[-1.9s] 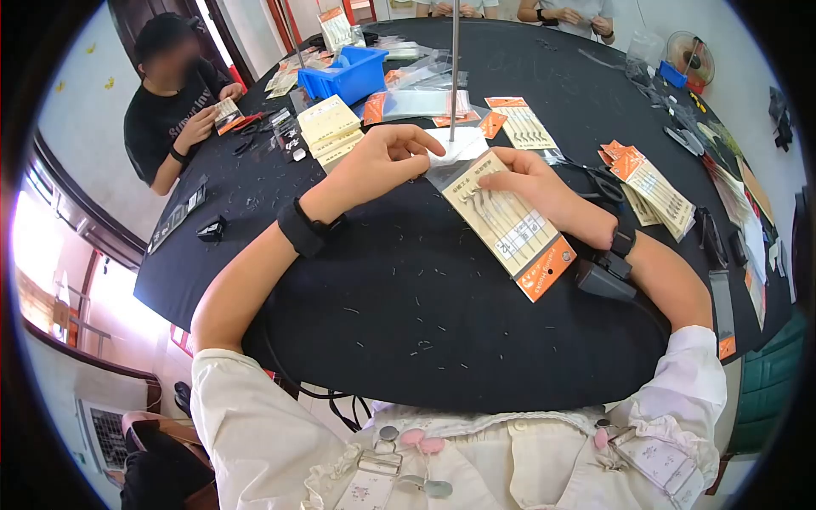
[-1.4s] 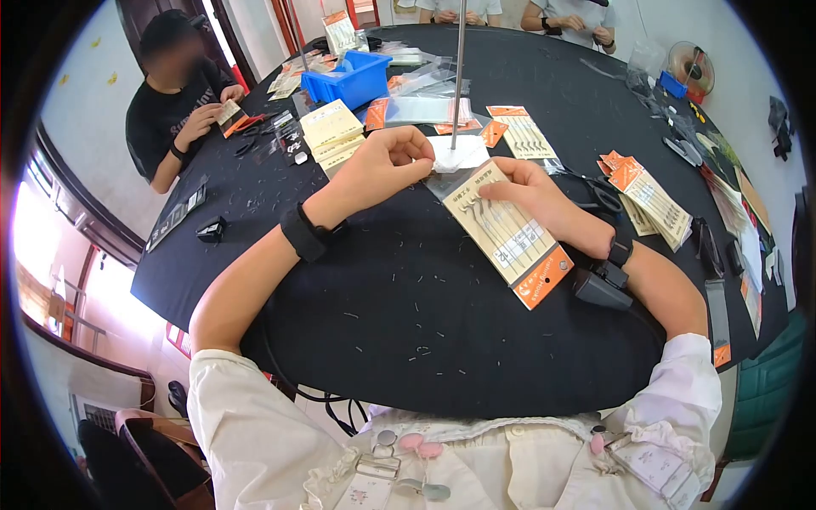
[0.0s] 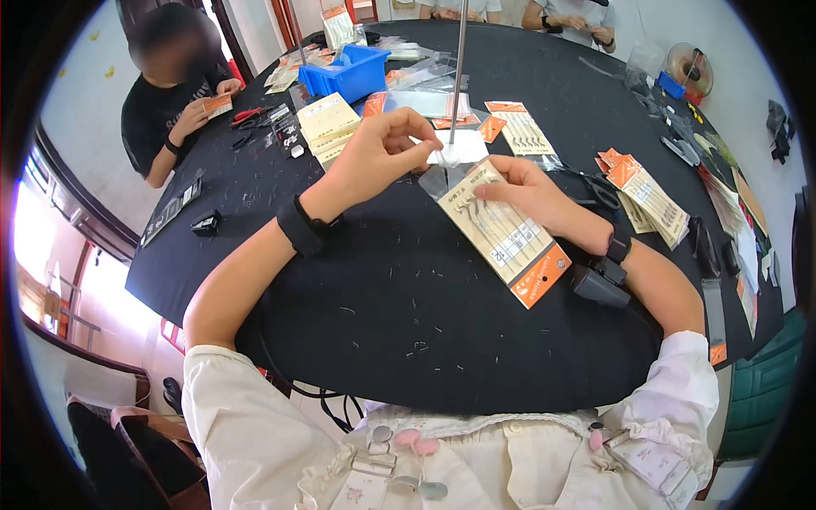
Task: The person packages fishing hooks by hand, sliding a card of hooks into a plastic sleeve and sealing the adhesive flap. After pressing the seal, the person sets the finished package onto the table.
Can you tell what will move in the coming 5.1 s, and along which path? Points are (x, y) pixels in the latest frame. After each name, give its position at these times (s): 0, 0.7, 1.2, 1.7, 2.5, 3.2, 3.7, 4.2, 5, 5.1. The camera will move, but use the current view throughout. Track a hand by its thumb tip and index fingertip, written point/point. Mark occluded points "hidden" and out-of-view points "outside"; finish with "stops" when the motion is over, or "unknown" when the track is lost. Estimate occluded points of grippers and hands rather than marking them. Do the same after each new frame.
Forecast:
left hand: (432, 148)/(429, 145) (434, 154)/(438, 143) (425, 153)/(444, 144) (422, 150)/(433, 146) (441, 167)/(437, 168) (424, 151)/(427, 164) (449, 172)/(444, 182) (442, 168)/(440, 179) (428, 161)/(434, 175) (429, 157)/(434, 173)
right hand: (476, 190)/(462, 185) (479, 185)/(464, 178) (487, 177)/(473, 169) (487, 176)/(474, 167) (485, 184)/(467, 170) (485, 180)/(470, 166) (482, 194)/(464, 183) (486, 182)/(470, 168) (488, 179)/(472, 167) unknown

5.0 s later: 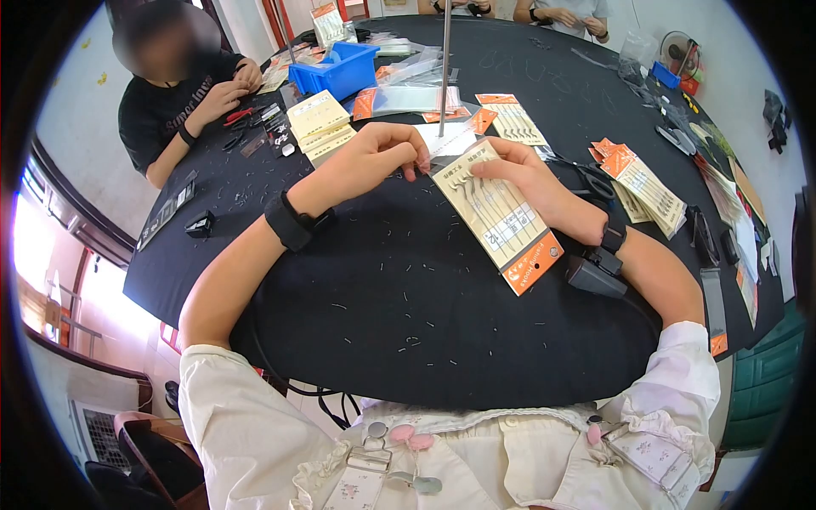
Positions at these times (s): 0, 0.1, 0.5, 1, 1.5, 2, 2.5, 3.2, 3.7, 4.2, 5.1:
fishing hook card in clear plastic sleeve with orange header: (493, 214) (493, 214) (493, 218) (493, 217) (493, 216) (493, 220) (488, 237) (476, 262) (480, 259) (485, 250) (485, 250)
left hand: (415, 154)/(423, 168) (416, 150)/(422, 166) (435, 168)/(432, 184) (429, 164)/(428, 182) (424, 164)/(428, 179) (432, 168)/(428, 172) (434, 172)/(429, 178) (433, 194)/(429, 202) (434, 195)/(432, 202) (458, 108)/(496, 145) (466, 162)/(481, 163)

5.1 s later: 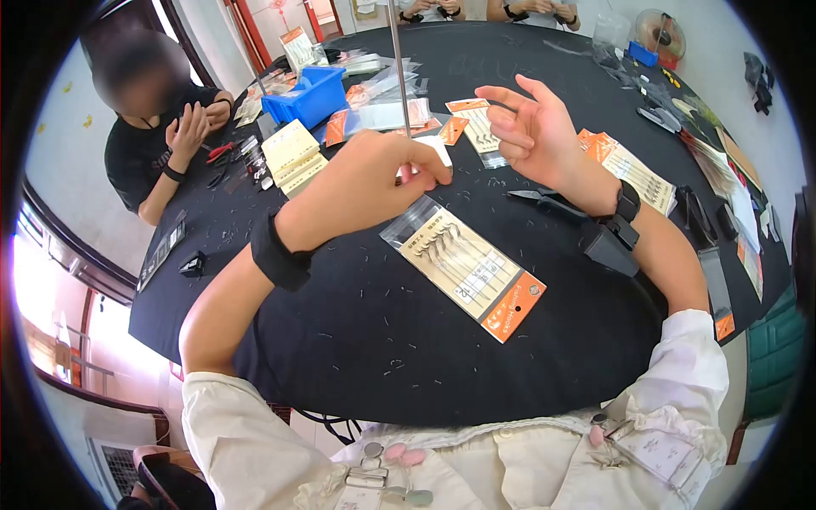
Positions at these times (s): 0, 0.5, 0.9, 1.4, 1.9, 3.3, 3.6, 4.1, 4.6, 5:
fishing hook card in clear plastic sleeve with orange header: (464, 264) (465, 267) (469, 270) (469, 273) (465, 264) (472, 250) stops
left hand: (427, 181)/(443, 180) (419, 228)/(426, 191) (419, 241)/(431, 197) (425, 242)/(432, 207) (423, 187)/(429, 166) (380, 208)/(395, 197) (380, 212)/(394, 200) (384, 217)/(393, 206) (382, 202)/(387, 201) (377, 189)/(382, 186)
right hand: (520, 77)/(480, 95) (499, 80)/(463, 121) (497, 83)/(461, 133) (490, 89)/(460, 142) (436, 183)/(439, 165) (437, 205)/(426, 201) (437, 206)/(427, 201) (435, 211)/(422, 207) (433, 217)/(424, 213) (433, 223)/(421, 218)

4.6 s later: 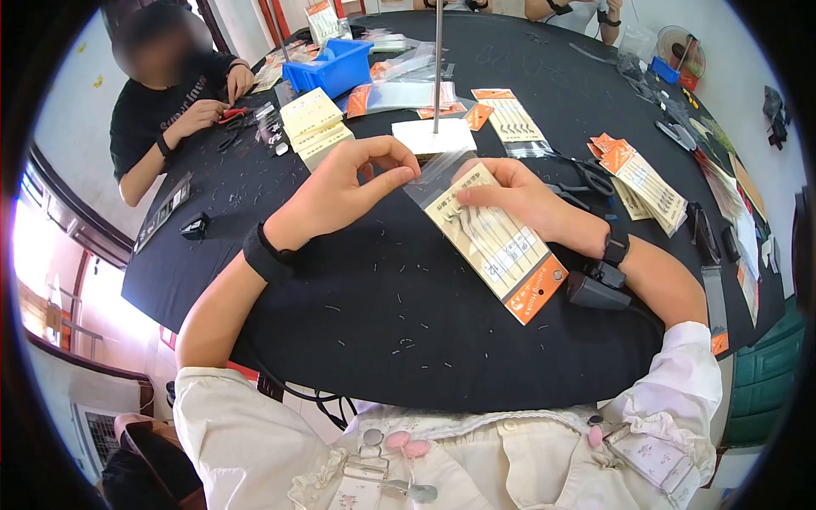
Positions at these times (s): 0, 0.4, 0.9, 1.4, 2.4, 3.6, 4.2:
left hand: (410, 174)/(414, 175) (407, 161)/(411, 159) (405, 173)/(411, 165) (412, 176)/(422, 177) (417, 204)/(412, 205) (425, 222)/(414, 222) (402, 206)/(403, 217)
right hand: (460, 197)/(450, 192) (460, 202)/(446, 196) (463, 190)/(449, 187) (465, 187)/(451, 185) (456, 220)/(445, 215) (456, 235)/(446, 227) (461, 197)/(451, 191)

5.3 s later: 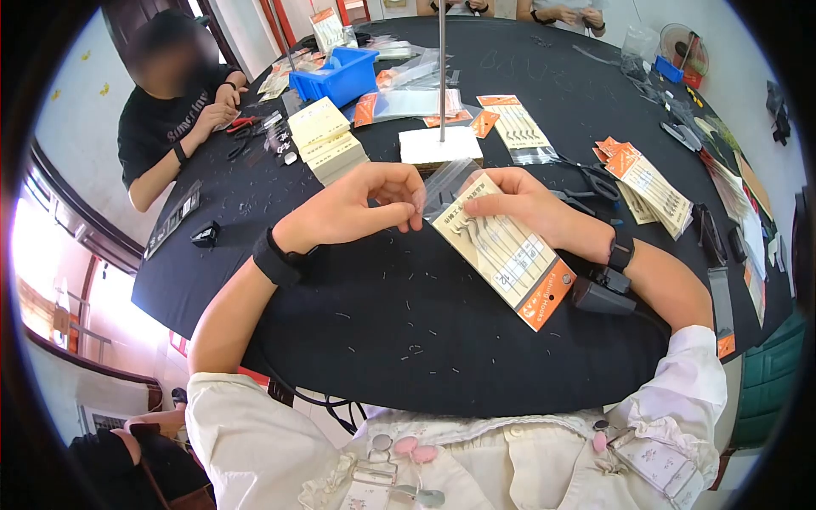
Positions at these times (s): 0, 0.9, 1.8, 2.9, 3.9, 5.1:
left hand: (415, 212)/(417, 212) (416, 198)/(429, 184) (419, 210)/(425, 195) (417, 212)/(431, 198) (420, 198)/(425, 195) (417, 198)/(422, 195)

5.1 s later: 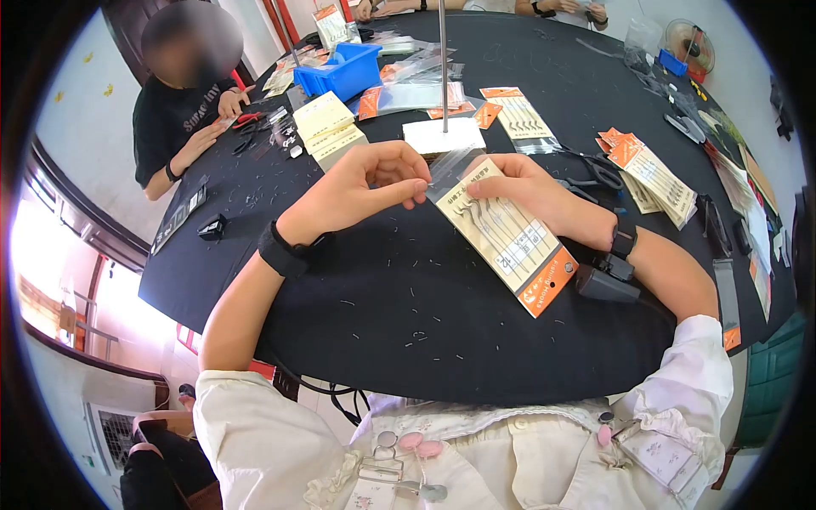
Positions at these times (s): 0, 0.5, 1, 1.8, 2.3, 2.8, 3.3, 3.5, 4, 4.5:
left hand: (419, 185)/(425, 182) (412, 176)/(415, 169) (418, 199)/(419, 185) (419, 193)/(419, 186) (416, 184)/(417, 177) (418, 183)/(414, 181) (411, 173)/(410, 170) (413, 176)/(412, 173) (426, 180)/(421, 190) (424, 201)/(418, 210)
right hand: (470, 191)/(455, 184) (471, 196)/(456, 190) (470, 194)/(456, 188) (470, 193)/(457, 188) (472, 193)/(455, 186) (470, 194)/(456, 188) (468, 200)/(454, 195) (470, 193)/(456, 189) (469, 200)/(454, 194) (467, 203)/(459, 200)

